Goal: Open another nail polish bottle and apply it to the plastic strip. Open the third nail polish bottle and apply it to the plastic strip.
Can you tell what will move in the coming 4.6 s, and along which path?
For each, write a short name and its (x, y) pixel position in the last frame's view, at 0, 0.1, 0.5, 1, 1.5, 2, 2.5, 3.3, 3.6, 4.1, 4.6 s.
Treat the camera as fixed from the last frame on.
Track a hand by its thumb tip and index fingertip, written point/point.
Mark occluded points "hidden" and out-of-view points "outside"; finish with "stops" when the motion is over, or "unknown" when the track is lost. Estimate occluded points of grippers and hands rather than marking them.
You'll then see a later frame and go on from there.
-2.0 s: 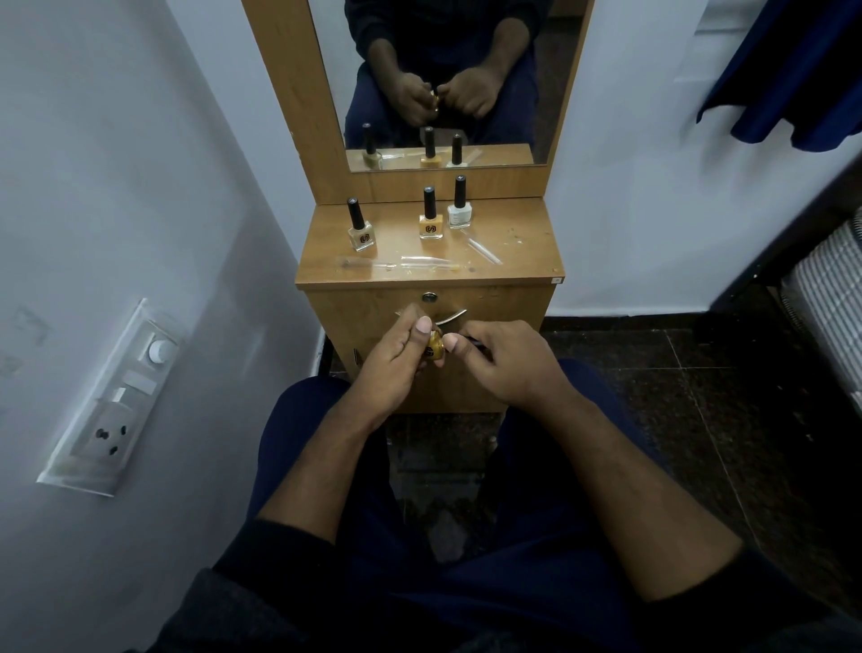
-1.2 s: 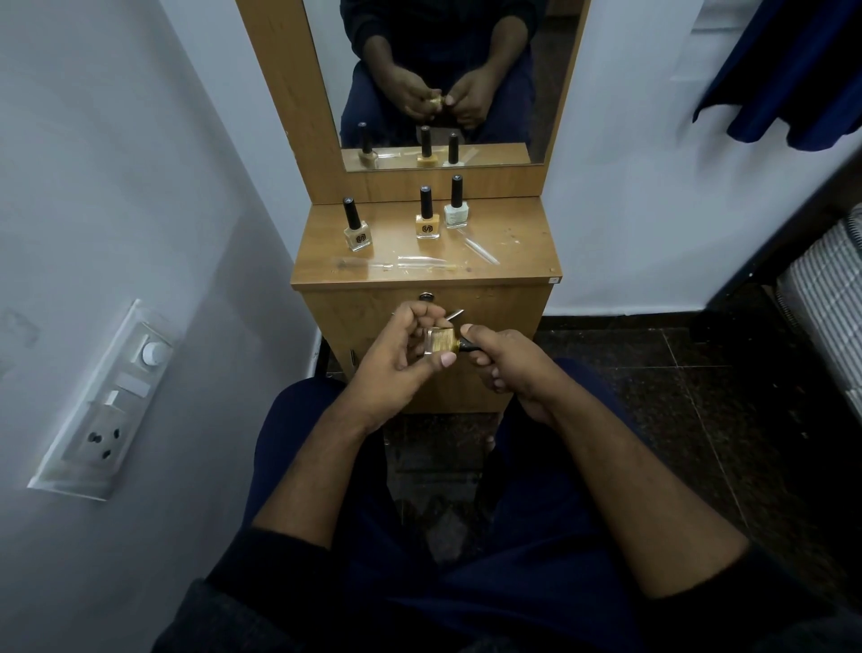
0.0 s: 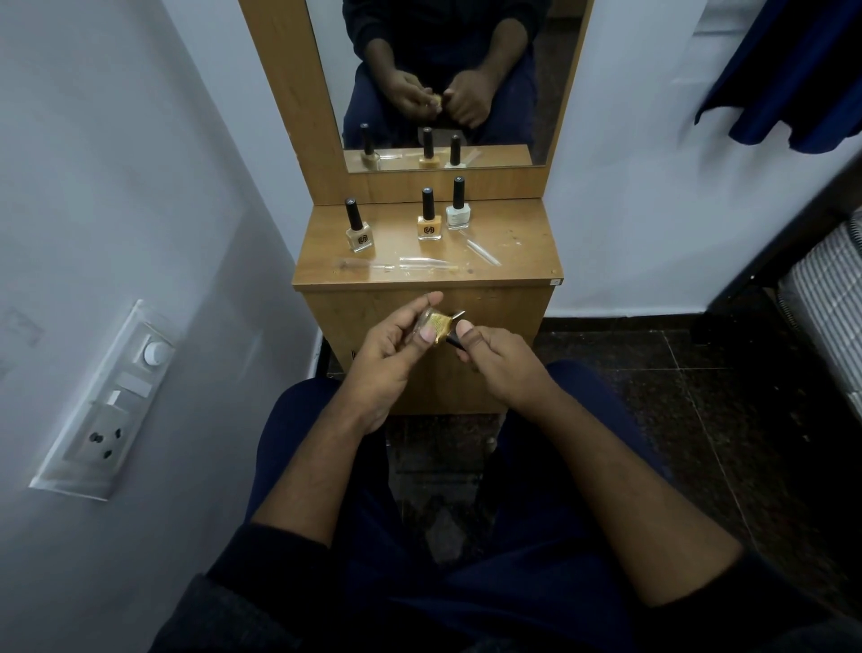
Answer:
gold nail polish bottle: (436, 326) (438, 324) (428, 321) (434, 321) (435, 321) (439, 327) (438, 324) (429, 311) (426, 308) (400, 272) (403, 231)
left hand: (431, 334)/(437, 300) (432, 335)/(436, 298) (423, 327)/(423, 298) (429, 331)/(432, 297) (433, 334)/(434, 301) (435, 337)/(438, 302) (437, 334)/(436, 300) (433, 325)/(425, 293) (427, 316)/(421, 289) (402, 280)/(395, 260) (396, 262)/(374, 241)
right hand: (461, 322)/(461, 363) (461, 320)/(460, 363) (452, 326)/(455, 340) (466, 313)/(467, 359) (465, 312)/(461, 346) (465, 319)/(455, 354) (469, 310)/(457, 353) (464, 304)/(463, 310) (460, 297)/(460, 316) (421, 251)/(425, 246) (396, 202)/(409, 200)

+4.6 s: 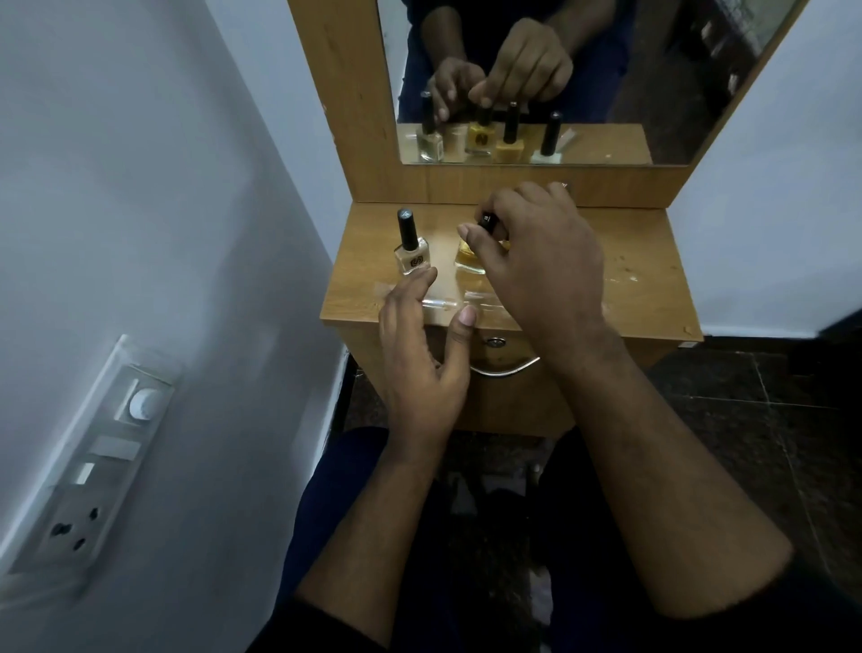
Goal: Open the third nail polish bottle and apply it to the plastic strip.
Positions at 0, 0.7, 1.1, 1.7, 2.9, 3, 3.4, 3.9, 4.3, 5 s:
orange-yellow nail polish bottle: (507, 247) (507, 247) (507, 245) (553, 335) (575, 469) (573, 468) (587, 472) (590, 466) (598, 481) (586, 502)
black nail polish cap with brush: (513, 215) (513, 215) (540, 246) (595, 306) (621, 458) (619, 457) (626, 467) (621, 469) (630, 475) hidden
left hand: (463, 307)/(433, 271) (483, 311)/(447, 273) (488, 315)/(453, 276) (568, 379)/(506, 304) (650, 542)/(586, 444) (647, 544)/(583, 440) (646, 532)/(604, 451) (630, 515)/(602, 433) (608, 492)/(612, 494) (591, 470)/(641, 505)
right hand: (470, 220)/(488, 215) (502, 209)/(511, 176) (511, 226)/(505, 203) (575, 313)/(579, 285) (649, 464)/(630, 432) (647, 461)/(625, 433) (648, 454)/(629, 446) (652, 453)/(618, 444) (674, 453)/(620, 455) (664, 480)/(610, 492)

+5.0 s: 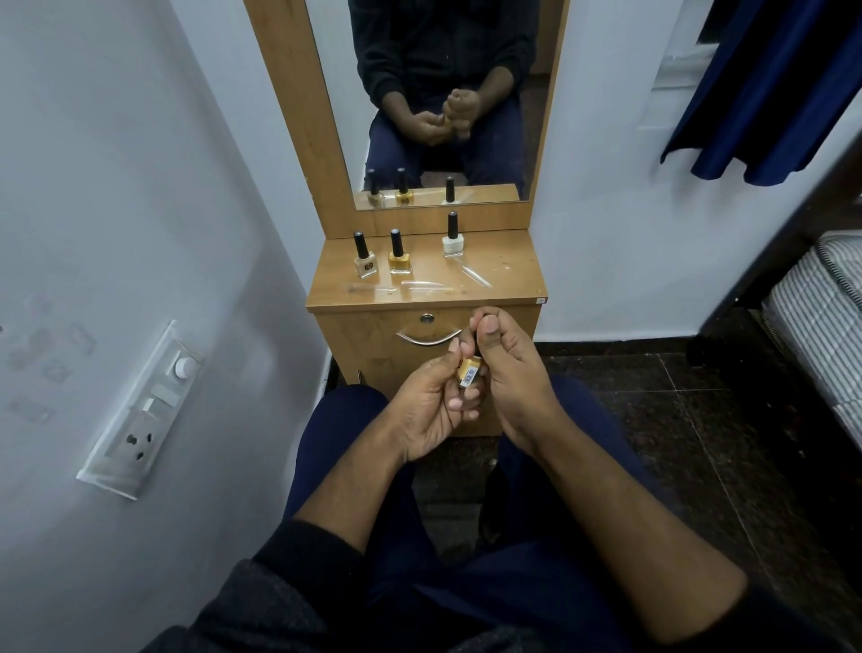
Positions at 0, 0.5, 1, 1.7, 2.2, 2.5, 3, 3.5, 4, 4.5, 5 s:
orange-yellow nail polish bottle: (469, 370) (444, 357) (440, 364) (435, 365) (439, 371) (421, 381) (450, 367) (428, 364) (445, 363) (430, 366) (436, 368)
left hand: (462, 341)/(490, 356) (439, 342)/(446, 349) (437, 342)/(436, 362) (427, 341)/(444, 356) (437, 344)/(434, 375) (423, 360)/(432, 388) (445, 354)/(456, 361) (425, 338)/(437, 362) (437, 347)/(452, 359) (425, 337)/(431, 371) (431, 339)/(438, 373)
right hand: (480, 318)/(461, 334) (458, 361)/(452, 370) (449, 375)/(464, 388) (453, 368)/(457, 369) (453, 367)/(456, 394) (442, 377)/(445, 373) (462, 362)/(448, 397) (456, 365)/(451, 361) (461, 362)/(452, 392) (448, 372)/(448, 354) (462, 349)/(456, 382)

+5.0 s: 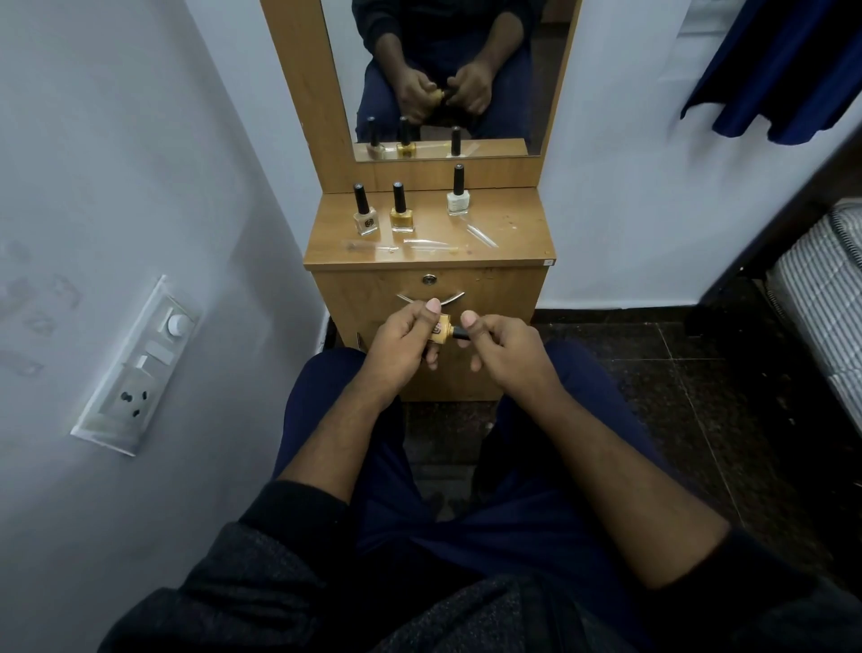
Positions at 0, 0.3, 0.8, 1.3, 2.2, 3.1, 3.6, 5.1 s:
orange-yellow nail polish bottle: (440, 329) (436, 326) (442, 330) (437, 323) (434, 303) (455, 283) (472, 265) (507, 224)
black nail polish cap with brush: (462, 333) (470, 327) (465, 333) (473, 321) (500, 287) (507, 248) (493, 247) (490, 223)
left hand: (436, 299)/(442, 334) (432, 299)/(438, 335) (437, 303)/(444, 336) (428, 300)/(444, 328) (418, 283)/(443, 297) (442, 264)/(459, 272) (458, 253)/(475, 256) (463, 255)/(443, 231)
right hand: (468, 310)/(461, 344) (457, 330)/(458, 327) (468, 309)/(463, 343) (457, 333)/(459, 316) (502, 287)/(493, 276) (500, 266)/(490, 256) (468, 270)/(481, 245) (473, 262)/(477, 234)

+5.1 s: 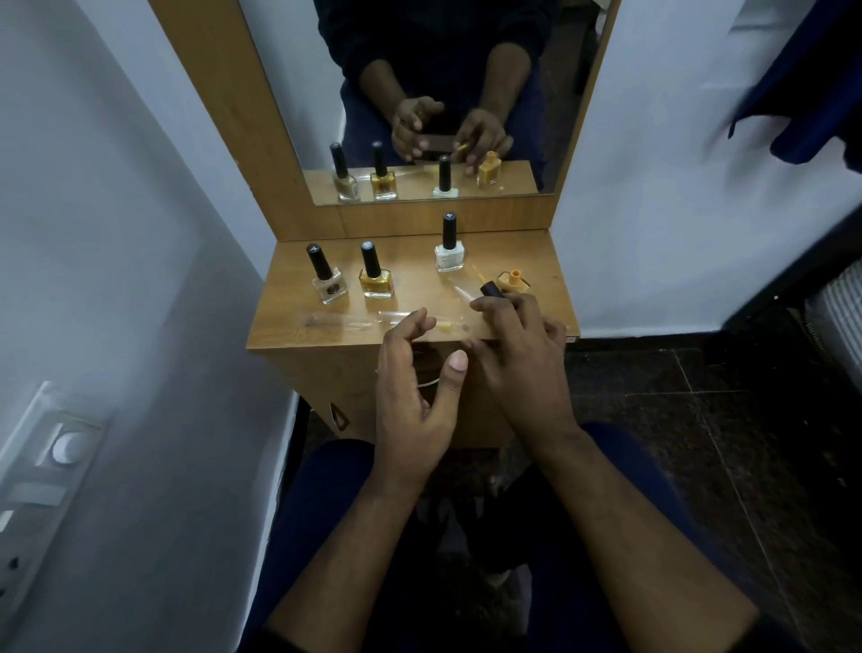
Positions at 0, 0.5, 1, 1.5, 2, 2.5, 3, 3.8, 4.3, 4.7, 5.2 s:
black nail polish cap with brush: (492, 291) (510, 284) (514, 273) (444, 336) (428, 385) (473, 376) (511, 416) (487, 414) (494, 408) (490, 411) (497, 405)
clear plastic strip: (466, 295) (463, 312) (462, 312) (412, 367) (398, 420) (382, 412) (404, 427) (410, 418) (417, 415) stops
left hand: (456, 352)/(428, 312) (450, 353)/(440, 331) (445, 354)/(442, 336) (378, 354)/(423, 364) (370, 389)/(410, 418) (404, 411)/(410, 410) (399, 427)/(396, 420) (405, 408)/(409, 405) stops
right hand: (470, 341)/(475, 305) (495, 327)/(491, 296) (496, 313)/(494, 285) (441, 381)/(429, 356) (425, 427)/(418, 413) (449, 429)/(453, 395) (527, 407)/(506, 393) (469, 416)/(471, 402) (476, 409)/(479, 395) (471, 413)/(474, 397) (480, 407)/(483, 391)

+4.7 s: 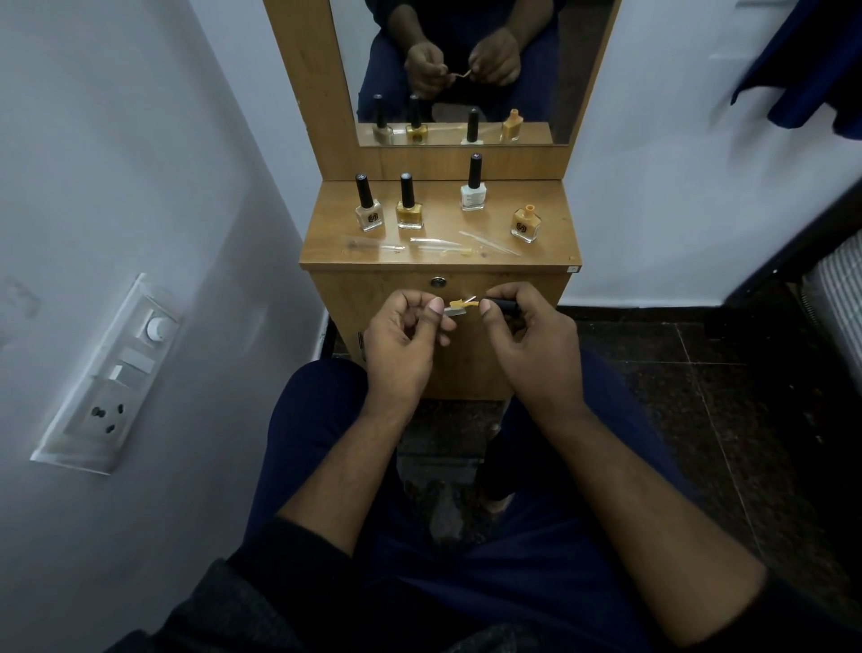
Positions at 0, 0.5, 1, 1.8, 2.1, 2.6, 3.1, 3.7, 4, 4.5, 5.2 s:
black nail polish cap with brush: (502, 306) (509, 301) (502, 305) (505, 300) (508, 297) (501, 302) (502, 301) (516, 278) (492, 276) (456, 280) (467, 253)
clear plastic strip: (443, 310) (442, 308) (440, 309) (443, 310) (446, 312) (447, 313) (449, 311) (450, 295) (446, 283) (443, 266) (450, 264)
left hand: (435, 302)/(438, 304) (433, 300)/(436, 304) (432, 300)/(435, 302) (435, 303)/(439, 306) (437, 304)/(441, 308) (439, 304)/(444, 308) (440, 304)/(445, 308) (427, 291)/(437, 287) (428, 280)/(430, 282) (427, 274)/(427, 271) (442, 271)/(438, 263)
right hand: (487, 305)/(490, 296) (495, 300)/(497, 291) (487, 305)/(488, 297) (492, 299)/(496, 289) (496, 297)/(500, 286) (488, 302)/(490, 292) (490, 300)/(494, 289) (522, 278)/(510, 275) (495, 281)/(484, 275) (458, 287)/(449, 277) (468, 260)/(464, 247)

